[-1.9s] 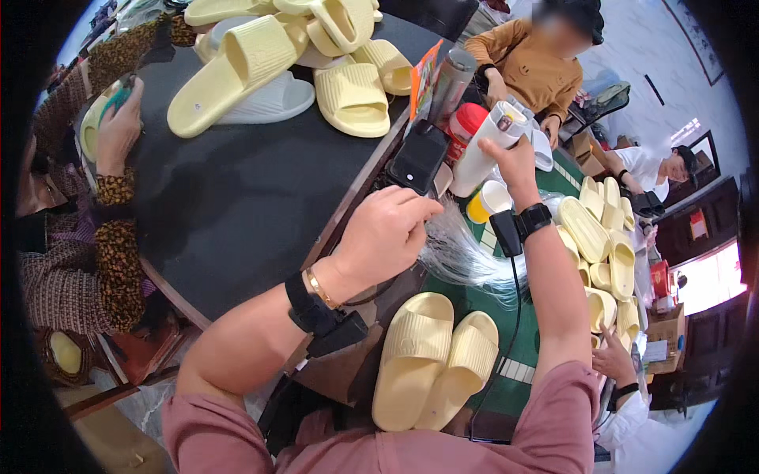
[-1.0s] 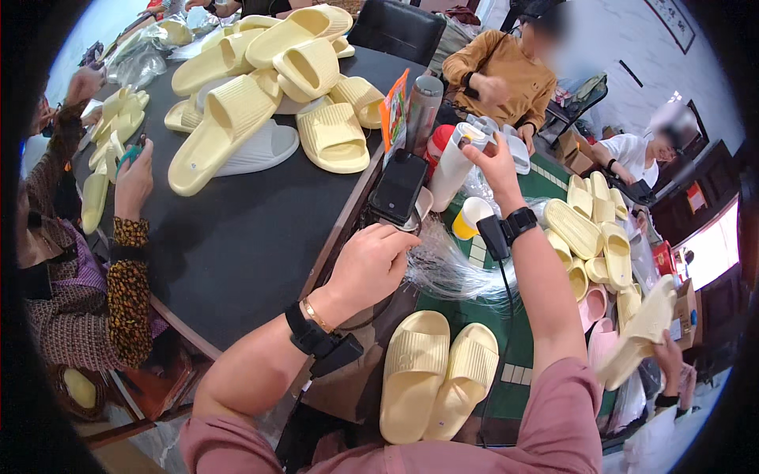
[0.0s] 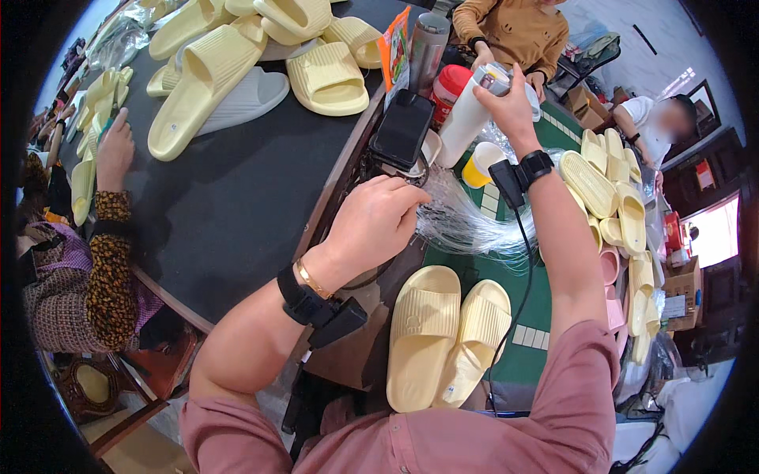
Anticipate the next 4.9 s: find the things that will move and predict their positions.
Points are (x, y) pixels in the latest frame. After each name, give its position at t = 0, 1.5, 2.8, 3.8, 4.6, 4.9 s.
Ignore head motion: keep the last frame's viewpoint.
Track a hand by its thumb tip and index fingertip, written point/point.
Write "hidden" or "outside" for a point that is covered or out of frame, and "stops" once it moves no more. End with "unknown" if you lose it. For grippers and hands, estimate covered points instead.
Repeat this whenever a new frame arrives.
left hand: (413, 207)/(423, 201) (421, 222)/(428, 215) (419, 230)/(425, 223) (420, 230)/(427, 223) (425, 222)/(428, 219) (425, 225)/(426, 221)
right hand: (475, 89)/(516, 66) (492, 83)/(518, 68) (488, 83)/(485, 72) (481, 93)/(496, 58) (483, 101)/(491, 63) (427, 60)/(430, 37)

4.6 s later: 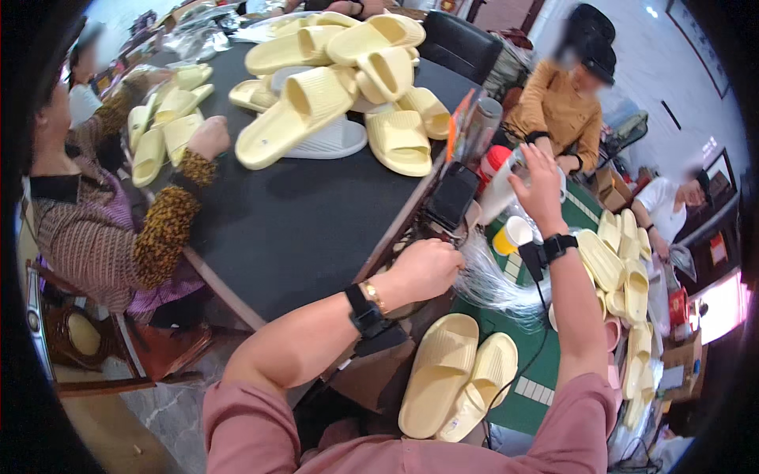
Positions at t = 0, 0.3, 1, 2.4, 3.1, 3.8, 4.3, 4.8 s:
nested pair of yellow slippers: (384, 75) (384, 75) (381, 68) (475, 422) (538, 411) (530, 416) (469, 363) (415, 315)
yellow slipper: (438, 374) (438, 374) (438, 374) (438, 374) (434, 361) (436, 358) (440, 360) (444, 362)
left hand: (455, 270)/(457, 268) (454, 273)/(455, 271) (448, 273)/(445, 273) (458, 418)/(468, 425) (448, 382)/(439, 366) (449, 387)/(444, 373) (393, 402)/(396, 392) (428, 402)/(443, 378)
right hand: (514, 177)/(523, 145) (476, 139)/(480, 120) (393, 83)/(401, 83) (552, 380)/(537, 371) (574, 387)/(592, 375) (547, 407)/(557, 385) (510, 321)/(515, 303) (486, 376)/(507, 347)

